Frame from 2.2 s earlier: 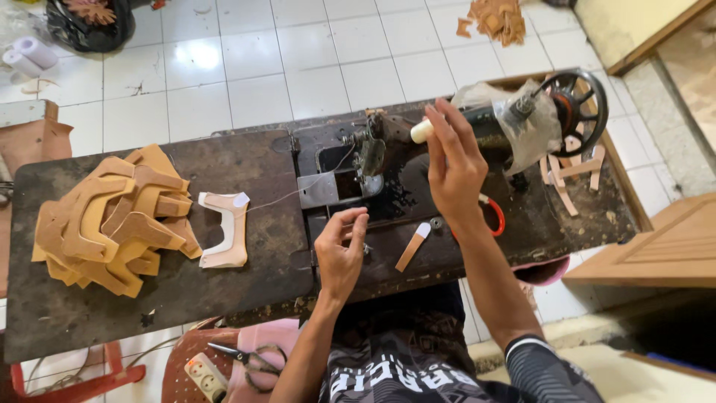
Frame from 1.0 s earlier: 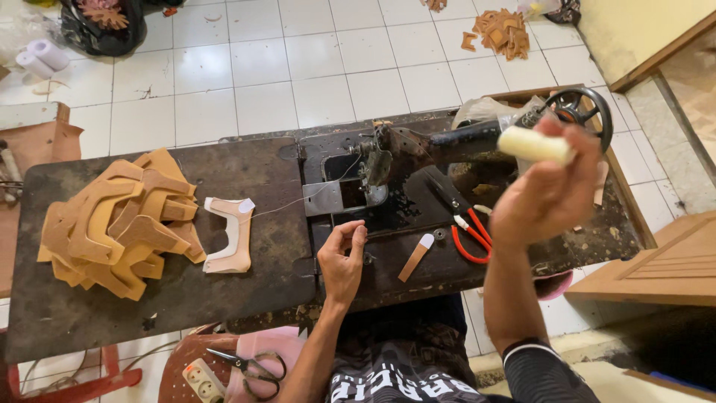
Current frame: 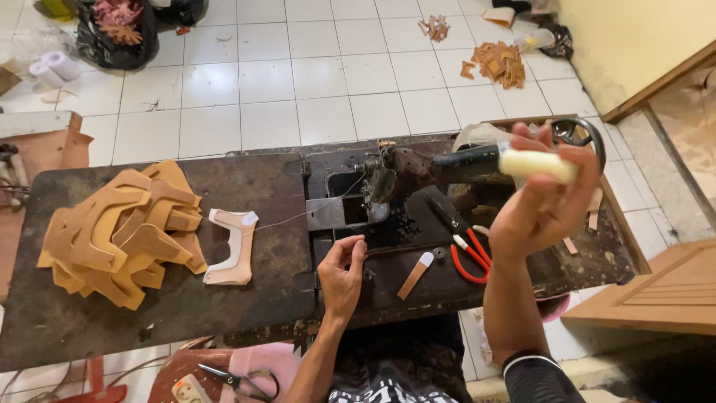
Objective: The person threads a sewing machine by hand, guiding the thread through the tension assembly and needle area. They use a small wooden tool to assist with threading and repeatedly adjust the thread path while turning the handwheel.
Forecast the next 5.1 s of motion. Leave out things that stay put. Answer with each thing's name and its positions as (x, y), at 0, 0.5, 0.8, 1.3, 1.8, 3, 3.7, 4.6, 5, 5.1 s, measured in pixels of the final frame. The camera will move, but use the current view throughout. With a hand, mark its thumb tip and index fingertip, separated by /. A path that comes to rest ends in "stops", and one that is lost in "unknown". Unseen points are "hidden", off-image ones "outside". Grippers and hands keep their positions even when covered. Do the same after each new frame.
cream thread spool: (537, 167) (452, 179) (432, 216) (412, 238) (424, 247) hidden hidden hidden hidden hidden
thin metal pin: hidden (411, 193) (395, 232) (384, 245) hidden hidden hidden hidden hidden hidden
white thread strand: hidden hidden hidden hidden hidden outside (465, 384) (473, 379) (477, 386) (476, 384)
left hand: (361, 244)/(362, 237) (362, 242)/(362, 235) (390, 250)/(372, 220) (369, 246)/(372, 241) (328, 263)/(335, 261) (405, 339)/(403, 343) (481, 298)/(479, 294) (486, 297)/(485, 296) stops
right hand: (527, 172)/(533, 143) (464, 183)/(452, 161) (442, 219)/(430, 189) (424, 241)/(411, 212) (430, 254)/(436, 222) outside (526, 315)/(526, 316) (498, 314)/(501, 321) (501, 313)/(504, 319) (498, 308)/(501, 314)

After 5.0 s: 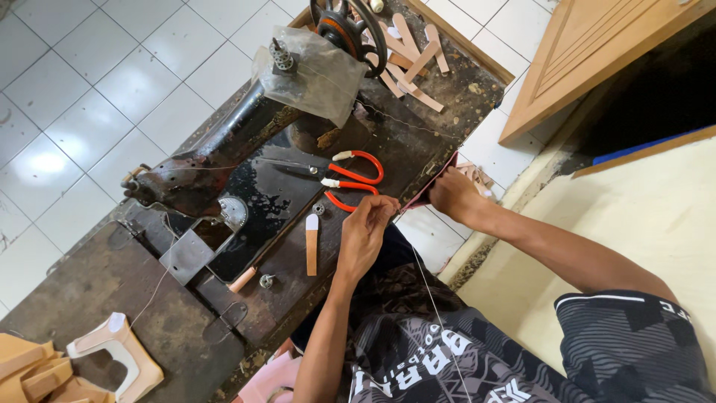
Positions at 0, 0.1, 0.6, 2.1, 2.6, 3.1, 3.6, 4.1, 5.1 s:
white thread strand: (427, 289) (426, 288) (424, 296) (423, 308) (428, 301) (423, 295) (420, 294) (431, 295) (413, 296)
left hand: (392, 207)/(392, 205) (391, 208)/(392, 205) (392, 210)/(392, 207) (419, 241)/(425, 231) (419, 239)/(424, 235) (420, 237)/(424, 235) (422, 235)/(425, 230) (413, 238)/(421, 230) (421, 240)/(422, 235)
right hand: (432, 194)/(438, 197) (427, 192)/(433, 195) (433, 195)/(438, 196) (455, 148)/(427, 146) (457, 129)/(415, 128) (450, 144)/(431, 145) (448, 155)/(422, 158) (463, 138)/(429, 129) (458, 150)/(426, 150)

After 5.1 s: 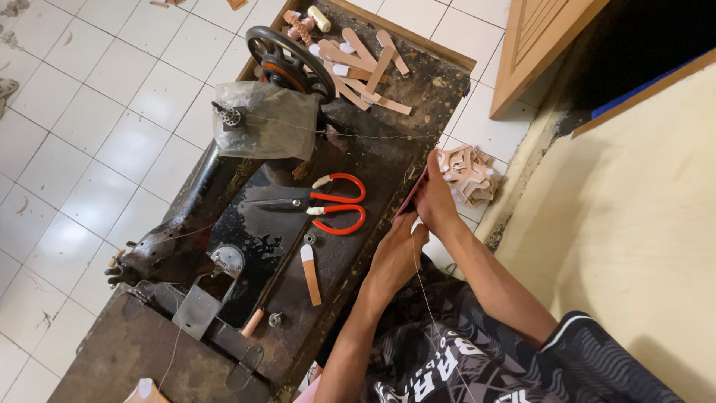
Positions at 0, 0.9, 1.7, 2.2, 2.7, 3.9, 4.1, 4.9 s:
thin metal pin: hidden hidden hidden hidden hidden hidden (397, 199) (336, 218)
white thread strand: (426, 300) (423, 307) outside (382, 350) (374, 307) (401, 305) (338, 330) (335, 368)
left hand: (422, 242)/(422, 237) (421, 237)/(420, 233) outside (401, 290)/(403, 284) (372, 212)/(372, 204) (287, 229)/(290, 225) (298, 253)/(295, 250) (320, 239)/(316, 238)
right hand: (437, 146)/(408, 151) (421, 188)/(425, 178) (437, 175)/(439, 167) (452, 166)/(448, 167) (405, 199)/(390, 196) (445, 173)/(425, 187) (406, 167)/(385, 193) (343, 209)/(338, 211)

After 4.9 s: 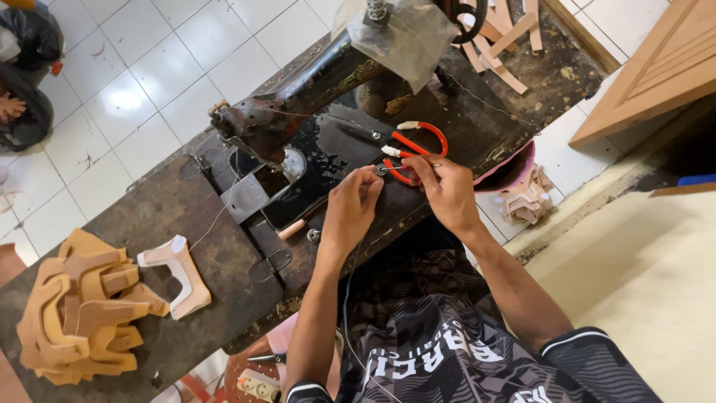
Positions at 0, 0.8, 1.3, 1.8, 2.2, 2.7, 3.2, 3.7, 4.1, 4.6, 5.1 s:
small metal bobbin: (381, 169) (387, 196) (317, 231) (328, 211) (364, 198) (428, 175) (431, 169) (443, 143) (460, 134) (487, 14) (487, 1)
thin metal pin: (403, 167) hidden hidden hidden hidden hidden (422, 173) (404, 141) (423, 131) hidden hidden
white thread strand: (346, 302) (321, 364) (254, 391) (242, 314) (312, 265) (355, 248) (375, 253) (389, 250) (395, 245) (434, 214) (443, 202)
left hand: (378, 181)/(374, 179) (352, 243)/(347, 234) (289, 240)/(281, 234) (259, 238)/(250, 229) (359, 201)/(367, 188) (408, 151)/(407, 140) (401, 153)/(402, 142) (412, 168)/(417, 158) (437, 160)/(435, 152) (479, 43)/(475, 29) (474, 30)/(471, 14)
right hand: (415, 161)/(407, 162) (411, 199)/(404, 191) (342, 231)/(350, 238) (345, 223)/(341, 199) (387, 195)/(395, 180) (417, 191)/(428, 173) (417, 188)/(422, 173) (437, 160)/(440, 145) (452, 150)/(457, 138) (484, 19)/(491, 3) (478, 6)/outside

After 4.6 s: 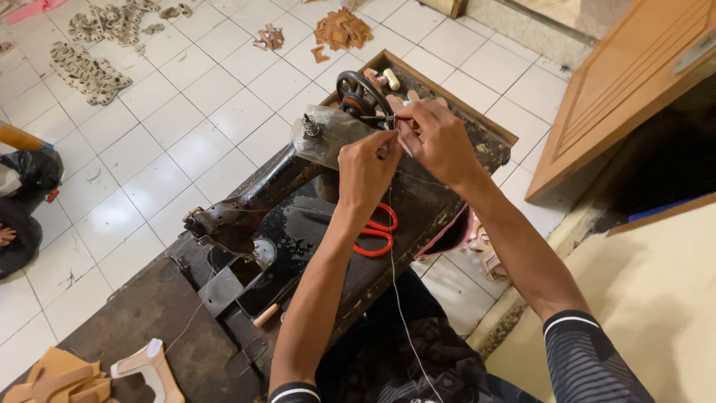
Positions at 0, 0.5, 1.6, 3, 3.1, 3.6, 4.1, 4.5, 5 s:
small metal bobbin: (390, 123) (389, 115) (387, 112) (382, 101) (383, 101) (382, 100) stops
white thread strand: (395, 280) (402, 267) (416, 248) (408, 181) stops
left hand: (400, 139)/(395, 130) (395, 130)/(391, 120) (398, 166)/(402, 158) (429, 229)/(423, 224) (430, 230)/(425, 225) (430, 232)/(426, 228) stops
right hand: (400, 123)/(402, 112) (394, 114)/(394, 106) (390, 114)/(393, 104) (384, 103)/(386, 95) stops

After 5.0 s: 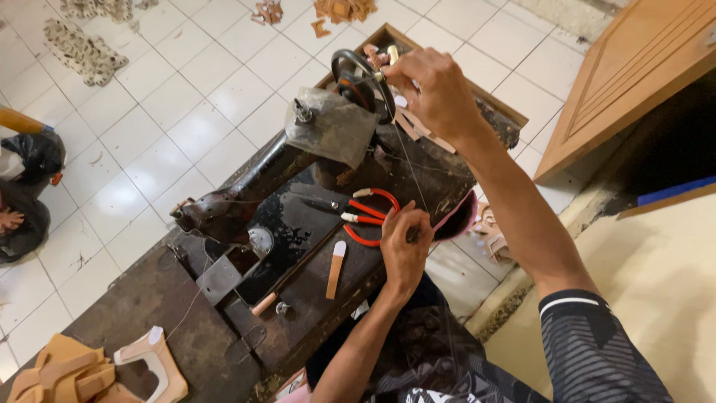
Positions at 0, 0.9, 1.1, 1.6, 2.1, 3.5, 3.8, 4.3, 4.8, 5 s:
left hand: (430, 224)/(426, 218) (427, 219)/(428, 212) (430, 222)/(427, 212) (429, 216)/(428, 208) (429, 211)/(426, 204) stops

